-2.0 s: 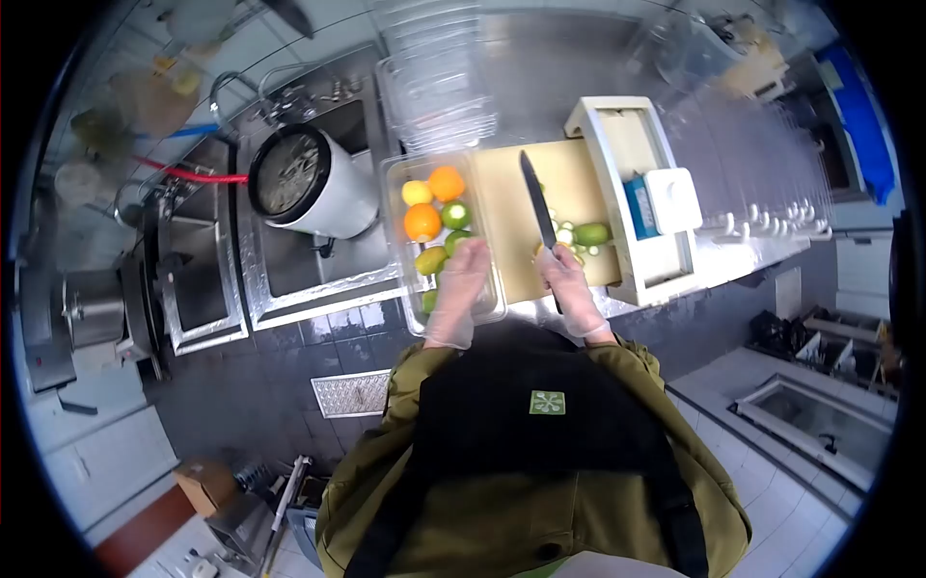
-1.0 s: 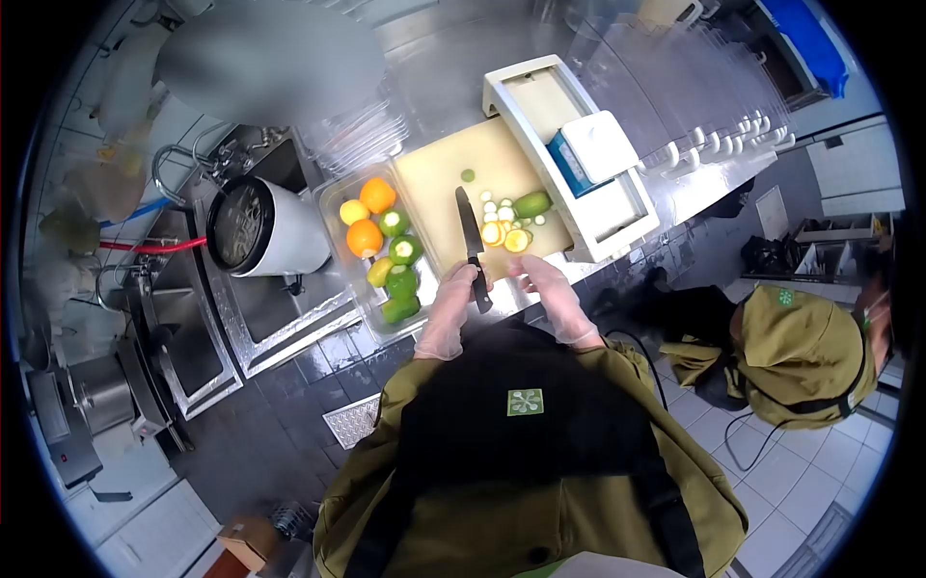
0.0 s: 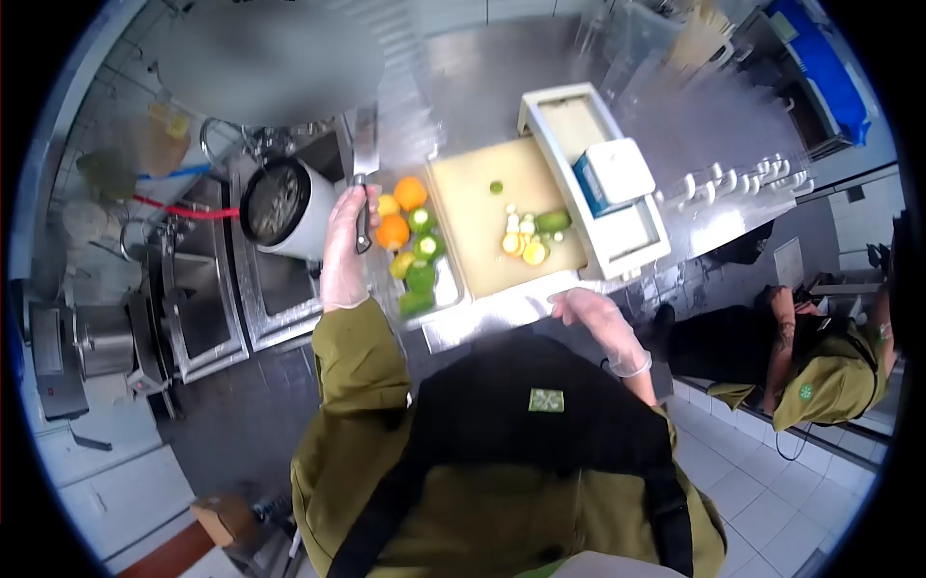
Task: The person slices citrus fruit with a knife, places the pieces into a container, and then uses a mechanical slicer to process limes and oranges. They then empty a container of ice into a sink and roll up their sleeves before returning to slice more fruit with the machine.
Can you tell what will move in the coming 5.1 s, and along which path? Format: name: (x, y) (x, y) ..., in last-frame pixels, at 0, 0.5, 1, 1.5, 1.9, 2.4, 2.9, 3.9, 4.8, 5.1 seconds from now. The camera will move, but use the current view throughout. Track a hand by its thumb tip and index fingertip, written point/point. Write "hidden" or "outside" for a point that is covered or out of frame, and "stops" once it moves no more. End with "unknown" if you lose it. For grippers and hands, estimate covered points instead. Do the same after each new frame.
black-handled kitchen knife: (363, 176) (386, 228) (343, 191) (352, 184) stops
bunch of citrus end slices: (524, 238) (524, 238) (524, 238) (524, 238) (524, 238) (524, 238) (524, 238) (512, 230) (500, 193) (500, 193)
long green lime: (551, 221) (551, 221) (551, 221) (551, 221) (565, 219) (520, 209) (395, 253) stops
left hand: (356, 188)/(375, 190) (380, 253)/(390, 257) (337, 201)/(339, 200) (412, 198)/(411, 185) (560, 239)/(558, 209) (508, 189)/(506, 186) (502, 215)/(502, 205) (534, 241)/(501, 219) (501, 202)/(493, 196) (504, 197)/(496, 190)
right hand: (575, 297)/(564, 319) (572, 296)/(556, 306) (574, 298)/(558, 302) (665, 243)/(676, 241) (647, 231)/(650, 235) (648, 229)/(645, 236) (640, 243)/(638, 249) (646, 237)/(659, 224) (543, 217)/(531, 220) (536, 198)/(517, 208)

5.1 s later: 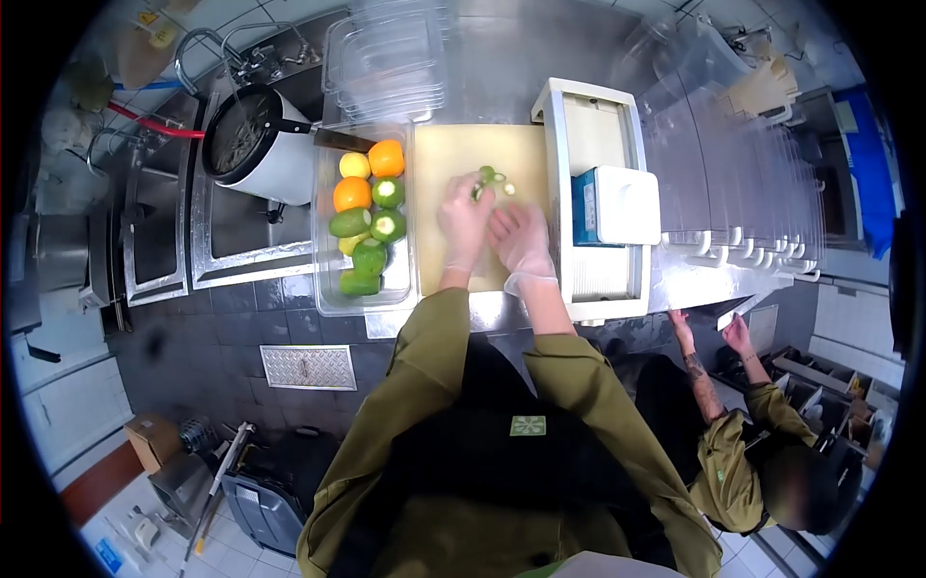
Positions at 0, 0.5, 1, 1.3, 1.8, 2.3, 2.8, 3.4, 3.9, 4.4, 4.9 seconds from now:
bunch of citrus end slices: (488, 185) (506, 192) (499, 183) (503, 225) (526, 256) (536, 244) (532, 246) (535, 258) (533, 259) (530, 270) (529, 272)
left hand: (491, 190)/(483, 179) (511, 215)/(510, 202) (518, 208)/(513, 178) (481, 169)/(475, 148) (496, 188)/(504, 180) (511, 238)/(524, 230) (503, 234)/(512, 210) (483, 223)/(481, 209) (492, 219)/(494, 203) (485, 222)/(488, 222) (512, 241)/(511, 233)
right hand: (528, 201)/(503, 203) (497, 203)/(487, 194) (497, 201)/(489, 189) (511, 207)/(500, 196) (528, 247)/(521, 230) (528, 230)/(519, 216) (529, 234)/(518, 223) (532, 240)/(524, 233) (536, 241)/(519, 231) (531, 251)/(520, 239) (530, 252)/(514, 240)

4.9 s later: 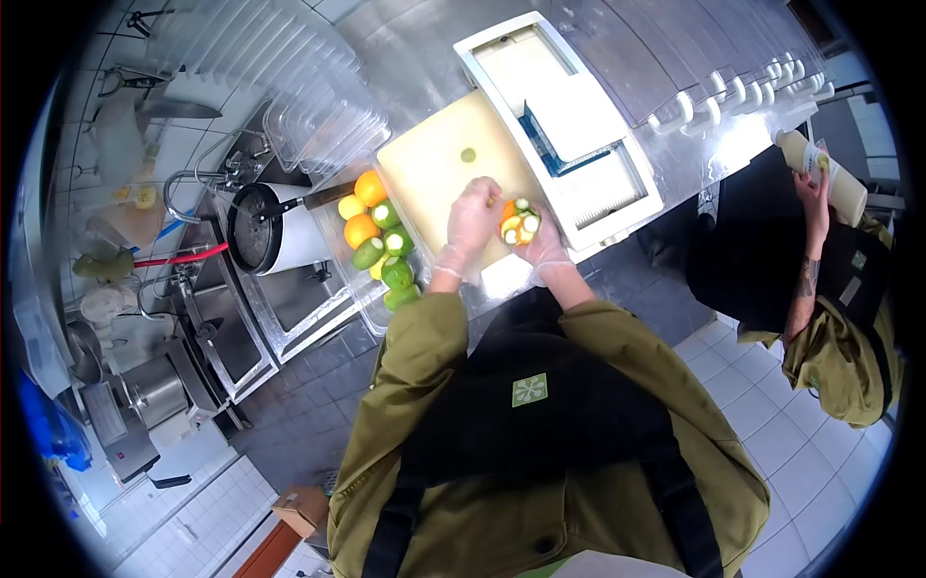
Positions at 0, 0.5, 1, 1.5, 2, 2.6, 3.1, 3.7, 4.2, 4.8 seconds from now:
bunch of citrus end slices: (519, 223) (514, 220) (514, 222) (514, 220) (464, 228) (360, 437) (308, 481) (293, 491) (341, 491) hidden
left hand: (499, 201)/(495, 195) (468, 153)/(466, 149) (468, 154)/(465, 150) (492, 167)/(484, 153) (410, 236)/(409, 225) (430, 504)/(432, 491) (379, 552)/(379, 545) (376, 560)/(378, 554) (376, 574)/(381, 569) outside/(390, 575)
right hand: (531, 201)/(511, 197) (526, 199)/(507, 192) (526, 201)/(506, 195) (526, 201)/(505, 195) (468, 200)/(447, 202) (342, 427)/(337, 436) (298, 477)/(298, 482) (285, 489)/(289, 494) (333, 488)/(338, 493) (375, 521)/(384, 526)

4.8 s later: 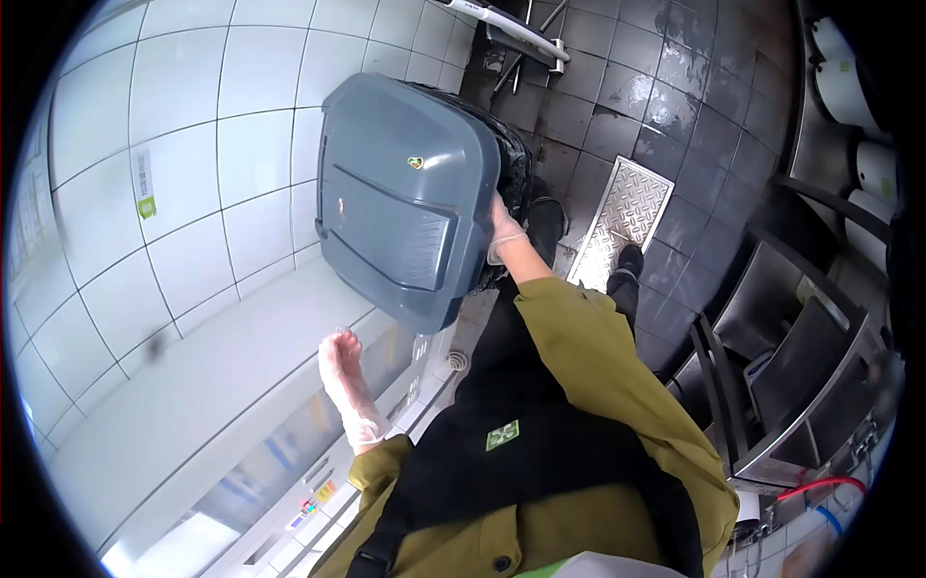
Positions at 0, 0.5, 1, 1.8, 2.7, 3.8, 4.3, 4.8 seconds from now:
white mechanical slicer with blue hopper: (574, 573) (574, 573) (574, 573) (575, 568) (588, 562) (591, 562) (590, 573) (590, 573)
left hand: (325, 343)/(335, 334) (347, 345)/(358, 326) (673, 560)/(692, 541) outside (562, 556)/(569, 548) (569, 552)/(573, 544) (615, 573)/(620, 569) (613, 569)/(615, 565)
right hand: (480, 181)/(458, 192) (648, 270)/(649, 299) outside (548, 563)/(546, 560) (567, 557)/(570, 556) (565, 560)/(570, 557) outside outside

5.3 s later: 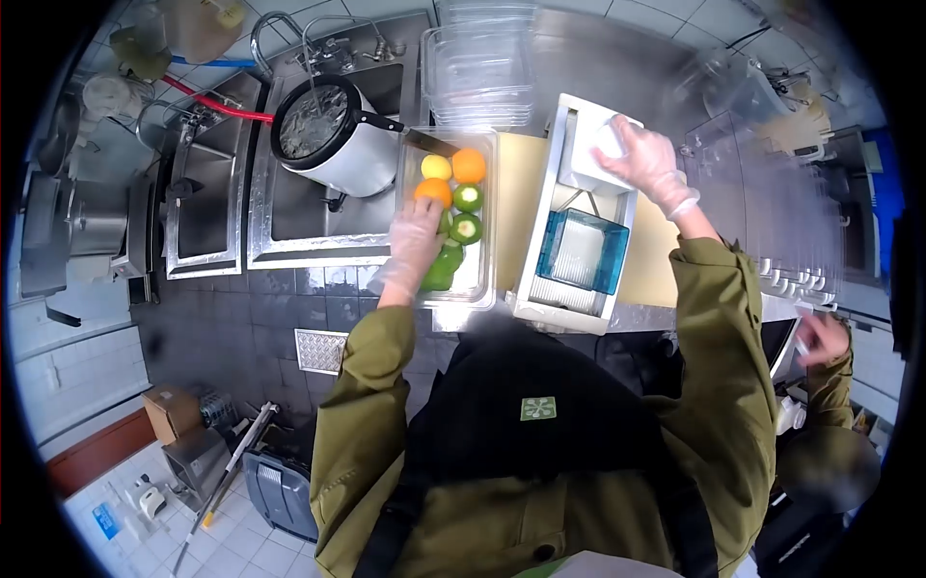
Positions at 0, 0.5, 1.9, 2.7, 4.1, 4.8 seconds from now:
long green lime: (433, 215) (398, 223) (488, 245) hidden (586, 227) (583, 240)
round green lime: (449, 256) (449, 256) (612, 258) (591, 242) (603, 252) (595, 248)
small yellow-green lime: (432, 233) (432, 233) (432, 233) (432, 233) (574, 260) (566, 260)
left hand: (439, 231)/(438, 205) (394, 222)/(384, 206) (500, 258)/(487, 224) (585, 235)/(590, 222) (577, 251)/(597, 251) (581, 228)/(589, 228)
right hand: (596, 148)/(615, 124) (480, 236)/(475, 230) (607, 282)/(615, 246) (600, 250)/(598, 236) (645, 276)/(645, 265) (610, 256)/(610, 247)

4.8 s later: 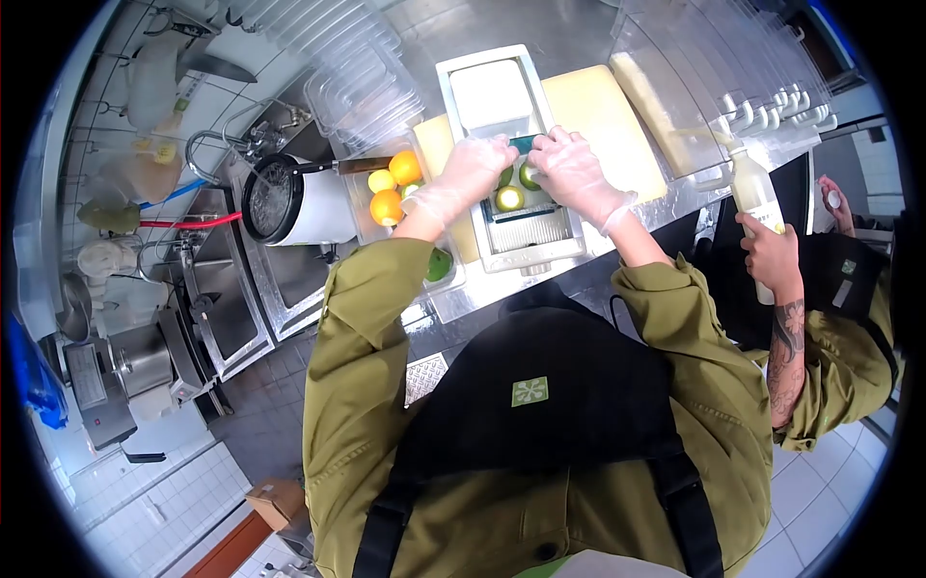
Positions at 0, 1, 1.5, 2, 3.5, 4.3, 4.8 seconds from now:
long green lime: (505, 173) (396, 182) (365, 285) (395, 247) stops
round green lime: (421, 222) (421, 222) (421, 222) (421, 222) (495, 167) hidden hidden
dark green lime: (437, 264) (437, 264) (433, 270) (429, 275) (416, 260) stops
left hand: (499, 164)/(508, 160) (397, 196)/(384, 173) (367, 290)/(356, 284) (394, 252)/(390, 242) (477, 210)/(477, 210) (499, 170)/(495, 145) (498, 165)/(496, 158)
right hand: (541, 173)/(538, 166) (529, 190)/(524, 187) (438, 265)/(434, 265) (437, 268)/(429, 264) (512, 179)/(491, 156) (526, 200)/(521, 195) (524, 202)/(516, 198)

